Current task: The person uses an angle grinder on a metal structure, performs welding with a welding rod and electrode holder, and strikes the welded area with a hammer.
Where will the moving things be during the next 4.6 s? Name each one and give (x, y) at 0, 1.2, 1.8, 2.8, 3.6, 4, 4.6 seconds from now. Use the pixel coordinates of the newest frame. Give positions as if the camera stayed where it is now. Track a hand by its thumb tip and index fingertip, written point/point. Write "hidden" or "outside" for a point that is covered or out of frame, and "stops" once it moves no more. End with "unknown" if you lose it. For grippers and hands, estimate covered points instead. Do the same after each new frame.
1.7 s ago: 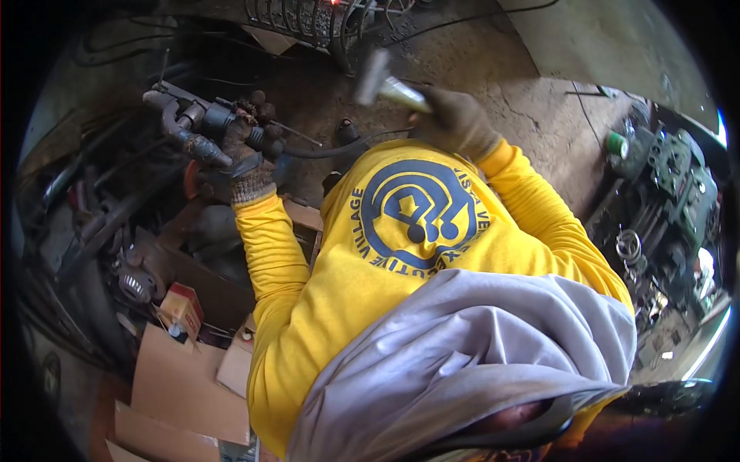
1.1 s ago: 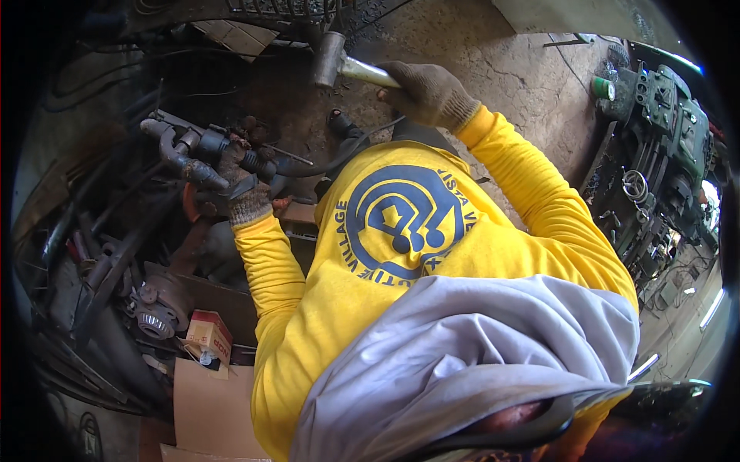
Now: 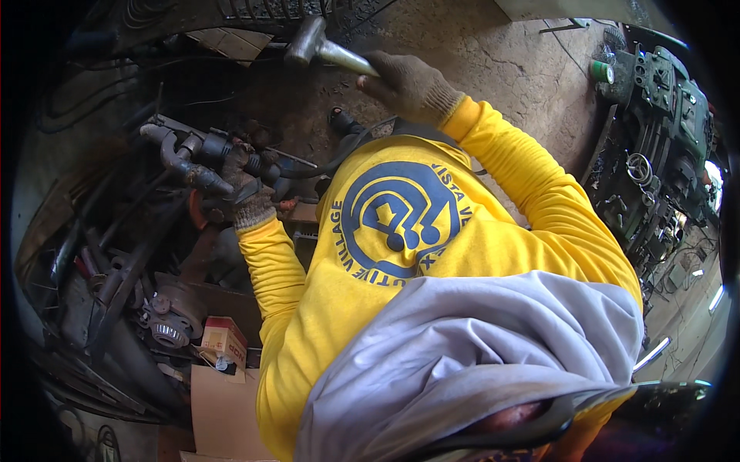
small sledge hammer: (326, 50) (343, 101) (345, 75) (355, 91) (339, 95) (341, 79) (352, 60)
left hand: (233, 138)/(233, 124) (235, 137)/(236, 125) (237, 135)/(237, 124) (234, 136)/(232, 126) (243, 141)/(243, 131) (240, 151)/(242, 132) (241, 151)/(247, 127)
right hand: (361, 86)/(366, 72) (382, 121)/(380, 100) (380, 103)/(379, 78) (387, 118)/(388, 99) (375, 122)/(378, 103) (372, 109)/(378, 95) (375, 108)/(381, 91)

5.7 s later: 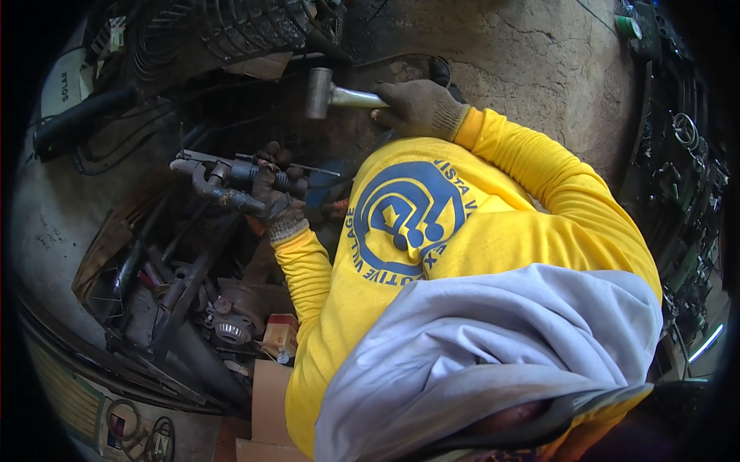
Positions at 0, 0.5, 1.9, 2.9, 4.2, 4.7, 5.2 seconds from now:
small sledge hammer: (338, 96) (345, 114) (383, 58) (427, 49) (452, 46) (444, 58) (411, 71)
welding electrode holder with cable: (231, 172) (231, 172) (221, 163) (240, 7) outside outside hidden
long loose welding rod: (290, 164) (290, 164) (282, 151) (310, 43) (324, 30) (317, 30) hidden
left hand: (260, 163)/(259, 142) (260, 168)/(264, 147) (245, 152)/(246, 130) (291, 37)/(298, 14) (303, 21)/(313, 4) (296, 20)/(309, 1) unknown
right hand: (376, 116)/(381, 99) (383, 123)/(387, 107) (384, 96)/(385, 79) (418, 81)/(417, 70) (442, 76)/(433, 72) (431, 86)/(439, 66) (416, 90)/(424, 61)

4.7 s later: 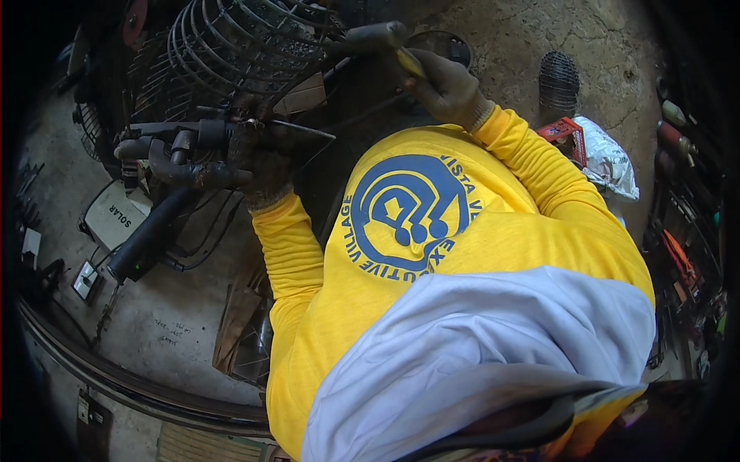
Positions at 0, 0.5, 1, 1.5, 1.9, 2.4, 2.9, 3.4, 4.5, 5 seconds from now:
small sledge hammer: (397, 49) (380, 82) (364, 90) (358, 81) (349, 73) (360, 65) (445, 20) (427, 23) (420, 35) (409, 43)
right hand: (404, 84)/(400, 58) (398, 94)/(383, 64) (386, 101)/(369, 73) (376, 97)/(366, 68) (367, 92)/(357, 61) (383, 85)/(375, 55) (458, 38)/(454, 23) (445, 40)/(438, 23) (440, 55)/(429, 33) (427, 71)/(420, 50)

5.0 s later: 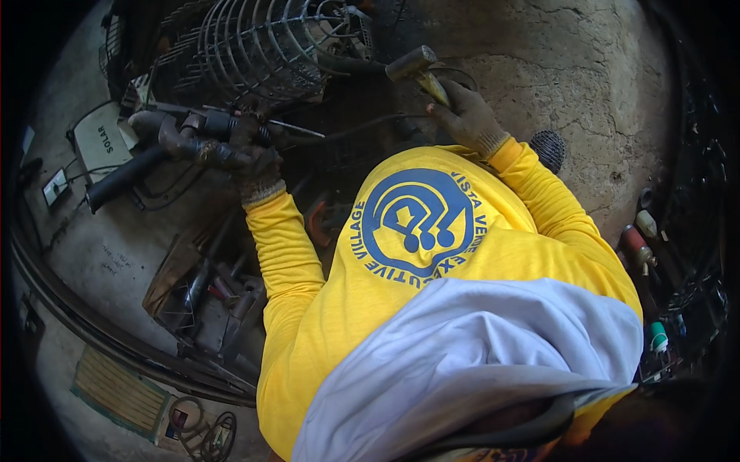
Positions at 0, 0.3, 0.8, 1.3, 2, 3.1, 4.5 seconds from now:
small sledge hammer: (423, 76) (432, 61) (423, 48) (414, 59) (351, 82) (370, 82) (362, 82)
right hand: (428, 106)/(430, 85) (437, 92)/(442, 73) (434, 76)/(434, 57) (422, 87)/(423, 68) (366, 107)/(365, 99) (384, 103)/(382, 94) (373, 110)/(374, 96)

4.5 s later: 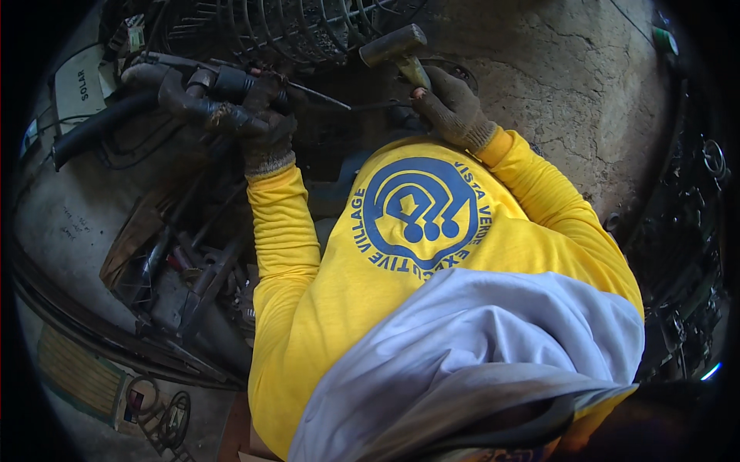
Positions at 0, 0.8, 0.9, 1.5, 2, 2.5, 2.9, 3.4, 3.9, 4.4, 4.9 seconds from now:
small sledge hammer: (405, 60) (451, 36) (455, 36) (456, 40) (479, 39) (466, 42) (466, 42) outside hidden hidden hidden
welding electrode holder with cable: hidden (244, 58) (245, 53) (252, 42) (252, 45) (254, 45) (255, 45) (257, 71) (268, 188) (294, 222) (299, 164)
long loose welding rod: hidden (317, 63) (320, 59) (323, 49) (321, 54) (322, 54) (322, 54) (323, 72) (318, 161) (335, 190) (359, 145)
right hand: (415, 92)/(409, 78) (449, 70)/(440, 64) (451, 69)/(442, 64) (470, 65)/(456, 61) (473, 70)/(457, 65) (463, 73)/(447, 71) (463, 74)/(449, 68) (496, 21)/(499, 5) outside outside (377, 156)/(374, 138)

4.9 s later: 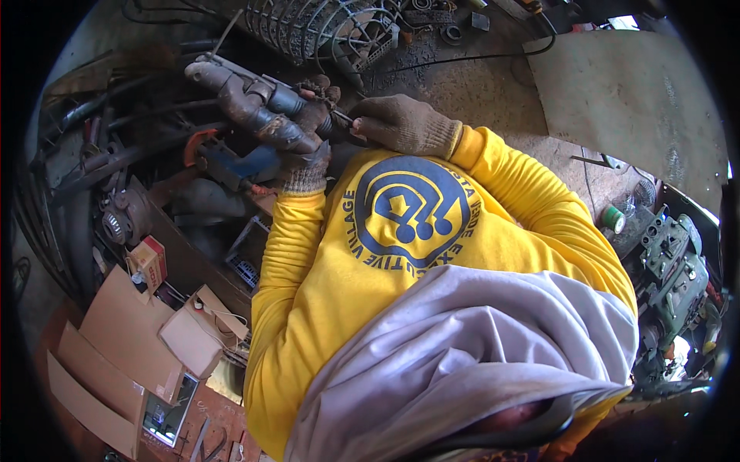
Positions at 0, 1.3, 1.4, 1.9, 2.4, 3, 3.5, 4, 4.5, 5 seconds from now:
welding electrode holder with cable: (267, 97) (235, 116) (211, 126) (205, 170) (210, 186) (228, 161) (243, 146) (253, 140) (242, 140) (244, 141)
long loose welding rod: (338, 113) (452, 76) (443, 76) (432, 75) (395, 73) (401, 79) (399, 75) (381, 65) (382, 79) (354, 71)
left hand: (307, 113)/(293, 96) (278, 120)/(261, 109) (246, 126)/(236, 115) (248, 159)/(229, 157) (243, 168)/(231, 169) (267, 150)/(255, 147) (285, 157)/(279, 137) (306, 161)/(291, 134) (276, 136)/(267, 133) (276, 136)/(268, 135)
right hand: (354, 127)/(354, 116) (477, 111)/(471, 112) (471, 108)/(463, 110) (460, 101)/(454, 105) (429, 93)/(424, 94) (435, 101)/(431, 102) (435, 100)/(432, 100) (421, 93)/(422, 90) (418, 106)/(420, 102) (397, 95)/(399, 90)

